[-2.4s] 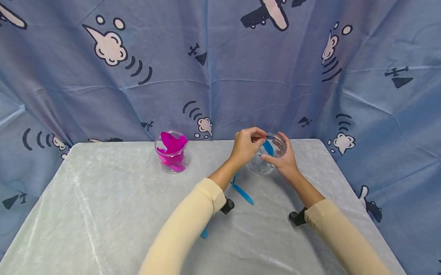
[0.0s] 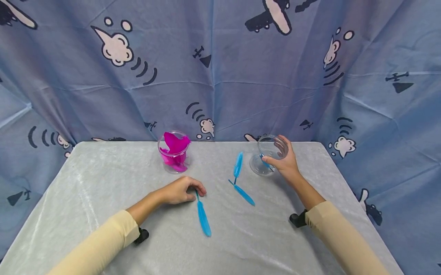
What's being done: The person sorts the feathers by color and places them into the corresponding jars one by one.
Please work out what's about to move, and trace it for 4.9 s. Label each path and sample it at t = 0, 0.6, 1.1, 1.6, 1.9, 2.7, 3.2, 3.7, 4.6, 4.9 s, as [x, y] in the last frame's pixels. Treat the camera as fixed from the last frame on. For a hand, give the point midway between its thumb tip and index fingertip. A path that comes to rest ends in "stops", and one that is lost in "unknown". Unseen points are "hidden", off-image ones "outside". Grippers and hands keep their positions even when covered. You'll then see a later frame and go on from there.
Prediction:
blue feather: [203, 216] [205, 215] [212, 206] [232, 184] [246, 172] [268, 142] [269, 142] [270, 146] [267, 155] [266, 156]
left hand: [208, 196] [208, 195] [212, 189] [226, 172] [238, 159] [262, 135] [265, 134] [269, 140] [275, 142] [270, 142]

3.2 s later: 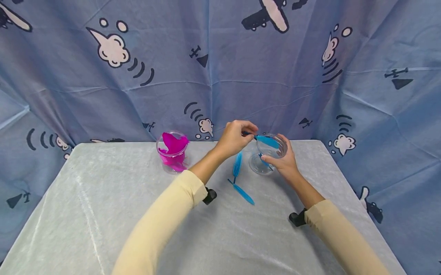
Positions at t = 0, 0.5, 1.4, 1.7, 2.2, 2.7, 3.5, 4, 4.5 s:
blue feather: [267, 141] [268, 145] [265, 154] [265, 155] [265, 161] [265, 161] hidden hidden hidden
left hand: [263, 133] [268, 139] [273, 141] [268, 142] [274, 148] [259, 162] [239, 180] stops

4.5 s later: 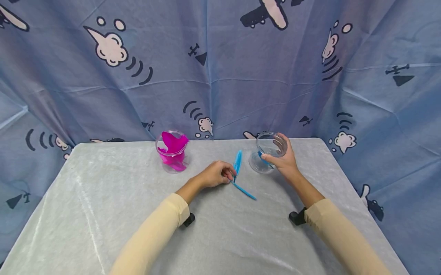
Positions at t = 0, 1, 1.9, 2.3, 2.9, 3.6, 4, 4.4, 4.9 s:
blue feather: [243, 190] [253, 155] [266, 139] [268, 141] [269, 152] [264, 160] [264, 160] hidden hidden
left hand: [239, 178] [244, 144] [261, 133] [266, 136] [271, 142] [270, 146] [256, 157] [246, 167] [243, 175]

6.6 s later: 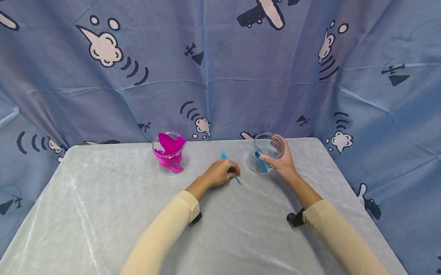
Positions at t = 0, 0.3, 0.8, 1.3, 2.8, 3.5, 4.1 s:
blue feather: [230, 167] [230, 168] [239, 165] [248, 144] [268, 145] [262, 150] [261, 156]
left hand: [244, 175] [245, 175] [252, 166] [258, 141] [277, 134] [272, 141] [272, 146]

